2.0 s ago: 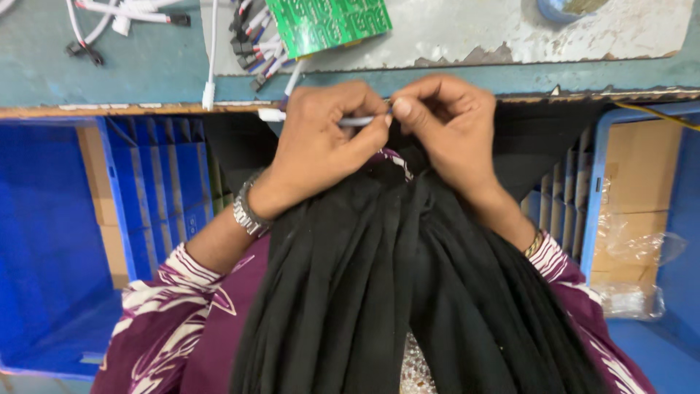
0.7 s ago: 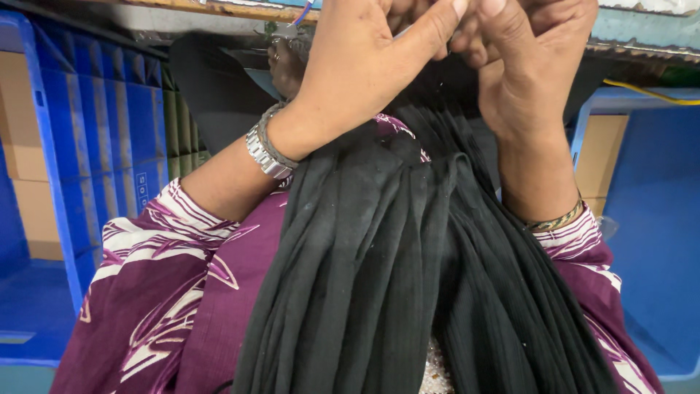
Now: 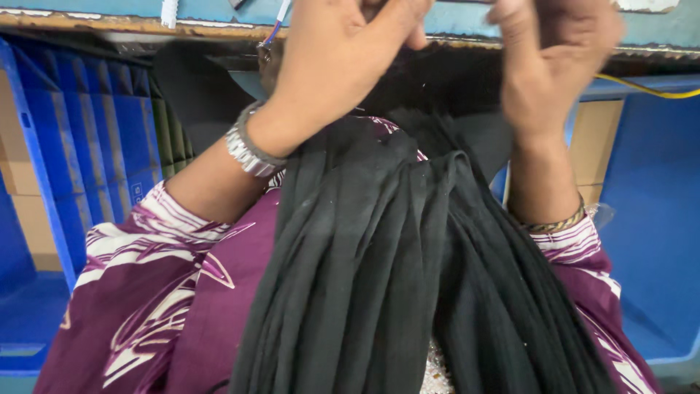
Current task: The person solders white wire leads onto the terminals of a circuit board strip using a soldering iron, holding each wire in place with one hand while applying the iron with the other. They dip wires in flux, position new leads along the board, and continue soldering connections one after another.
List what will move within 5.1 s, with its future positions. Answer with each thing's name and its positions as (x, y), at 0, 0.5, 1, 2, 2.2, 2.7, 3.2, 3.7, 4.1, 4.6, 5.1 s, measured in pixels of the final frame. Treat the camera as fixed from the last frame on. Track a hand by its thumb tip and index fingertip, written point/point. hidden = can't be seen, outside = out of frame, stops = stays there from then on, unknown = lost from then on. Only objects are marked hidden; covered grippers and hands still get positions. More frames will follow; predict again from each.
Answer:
white wire lead with white connector: hidden (422, 25) (406, 10) (344, 29) (344, 30) (334, 34) (345, 17) (347, 15) (345, 2) outside (325, 10)
small blue flux cup: outside outside outside outside outside outside outside (517, 2) (518, 2) (519, 4) outside
left hand: outside/(428, 16) (423, 22)/(429, 23) outside (479, 20)/(479, 3) (482, 20)/(477, 5) (476, 20)/(473, 1) (501, 2)/outside (473, 13)/(474, 2) (497, 14)/outside (498, 17)/outside (487, 8)/outside
right hand: (514, 14)/(532, 4) (563, 5)/outside outside (473, 49)/outside (470, 50)/outside (478, 43)/outside (475, 50)/outside (471, 52)/outside (471, 49)/outside (472, 52)/outside (486, 40)/outside

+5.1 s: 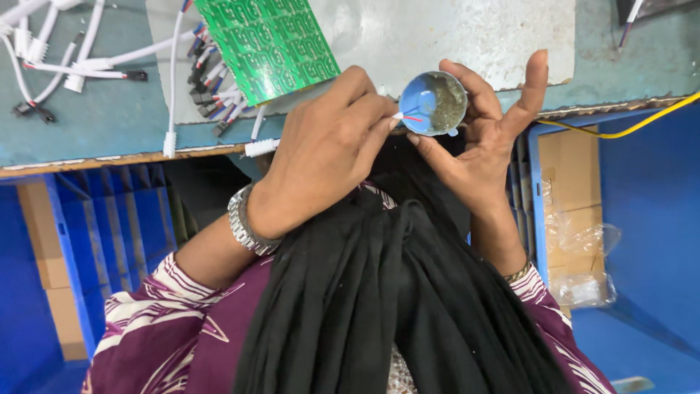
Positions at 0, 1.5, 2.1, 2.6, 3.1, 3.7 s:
white wire lead with white connector: (271, 146) (210, 162) (189, 167) (215, 127) (165, 152) (218, 50)
small blue flux cup: (433, 104) (393, 116) (519, 16) (492, 5) stops
green circuit board panel with attached leads: (266, 42) (266, 42) (266, 42) (266, 42) (196, 23) (284, 49)
left hand: (393, 124)/(391, 112) (333, 112)/(331, 110) (299, 109)/(300, 107) (240, 108)/(241, 95) (184, 123)/(183, 114) (239, 28)/(241, 21)
right hand: (414, 131)/(539, 70) (390, 142)/(493, 61) (507, 58)/outside (455, 49)/outside (295, 74)/(248, 0) (346, 104)/(339, 49)

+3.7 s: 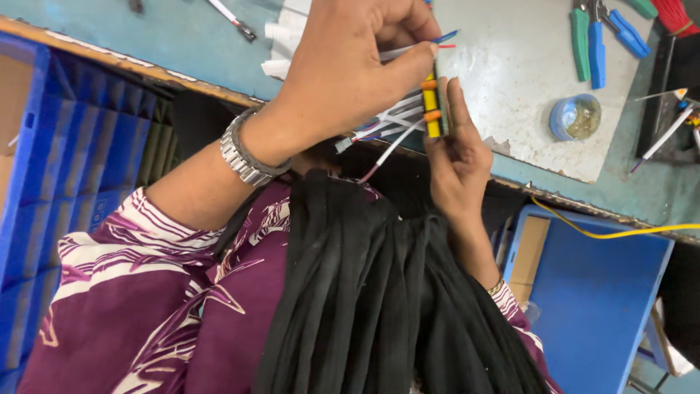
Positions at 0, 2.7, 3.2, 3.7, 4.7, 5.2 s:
white wire lead with white connector: (394, 54) hidden hidden hidden (503, 9) outside
green circuit board panel with attached leads: (436, 77) (510, 103) (507, 140) (485, 96) (495, 90) (472, 31)
left hand: (429, 48)/(427, 42) (529, 43)/(541, 27) (576, 54)/(576, 40) (490, 65)/(502, 47) (483, 72)/(500, 49) (472, 81)/(487, 58)
right hand: (429, 134)/(451, 90) (467, 133)/(480, 116) (458, 135)/(465, 123) (451, 136)/(453, 132) (450, 141)/(455, 129) (424, 158)/(436, 142)

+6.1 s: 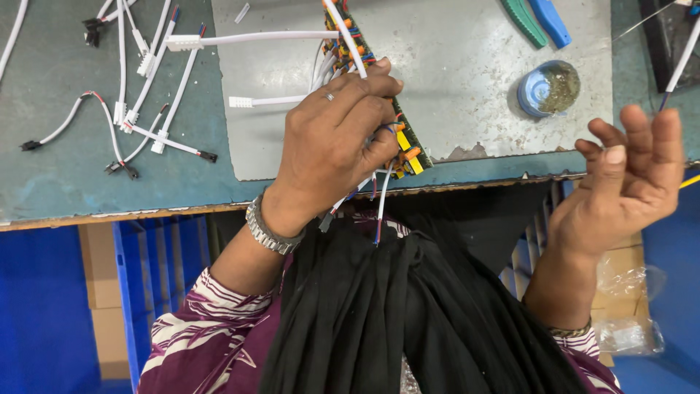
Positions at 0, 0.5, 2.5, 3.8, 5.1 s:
white wire lead with white connector: (347, 38) (344, 37) (338, 27) (334, 27) (343, 20)
right hand: (609, 151)/(658, 121) (680, 145)/(698, 131) (680, 162)/(651, 165) (535, 115)/(512, 123) (546, 110)/(522, 118)

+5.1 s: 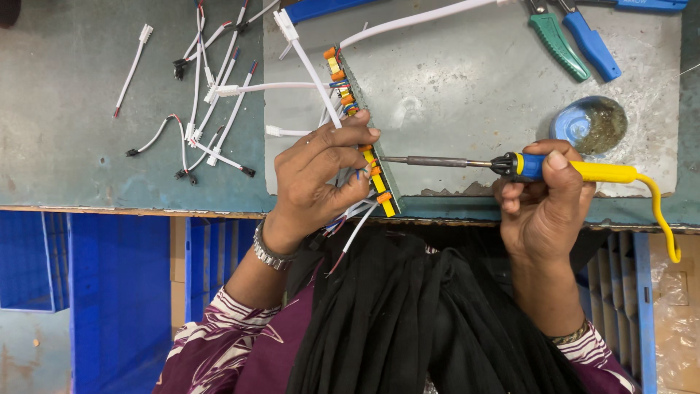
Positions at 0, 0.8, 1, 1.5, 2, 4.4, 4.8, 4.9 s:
green circuit board panel with attached leads: (364, 129) (366, 130) (368, 128) (369, 127) (368, 128) hidden (397, 187) (383, 188)
yellow and blue soldering iron: (518, 166) (522, 169) (523, 167) (526, 167) (529, 164) (670, 260) (633, 256) (618, 237)
right hand: (559, 157)/(535, 162) (561, 159)/(538, 163) (563, 157)/(539, 160) (566, 159)/(545, 160) (572, 158)/(548, 161) outside/(681, 265) (689, 310)/(667, 249) (650, 294)/(664, 235)

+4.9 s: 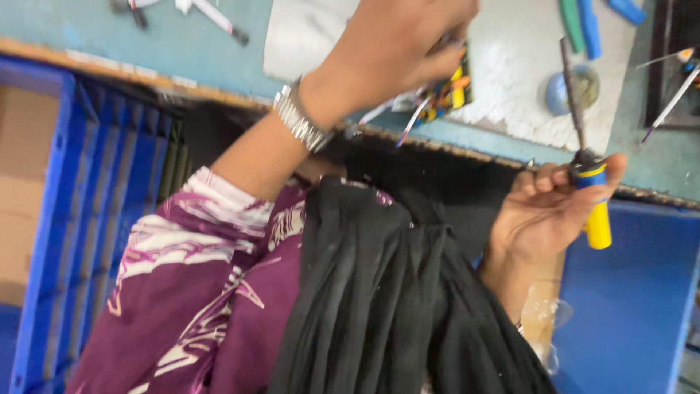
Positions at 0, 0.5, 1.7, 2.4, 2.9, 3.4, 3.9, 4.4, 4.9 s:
green circuit board panel with attached leads: (451, 77) (471, 2) (451, 11) (460, 11) (466, 11) (470, 10) (470, 7) (455, 1) outside
yellow and blue soldering iron: (587, 164) (539, 103) (542, 89) (540, 95) (540, 91) (540, 90) (546, 90) (574, 114) (644, 180)
left hand: (454, 47)/(451, 32) (459, 43)/(456, 32) (452, 45)/(462, 28) (464, 44)/(455, 34) (468, 47)/(453, 32) (473, 45)/(458, 34) (478, 36)/(467, 18) (480, 28)/(465, 8) (479, 24)/(464, 7)
right hand: (608, 198)/(611, 167) (521, 131)/(546, 114) (438, 117)/(541, 102) (447, 115)/(546, 104) (452, 112)/(546, 101) (454, 112)/(556, 95) (463, 112)/(568, 97) (500, 130)/(595, 121) (615, 196)/(680, 201)

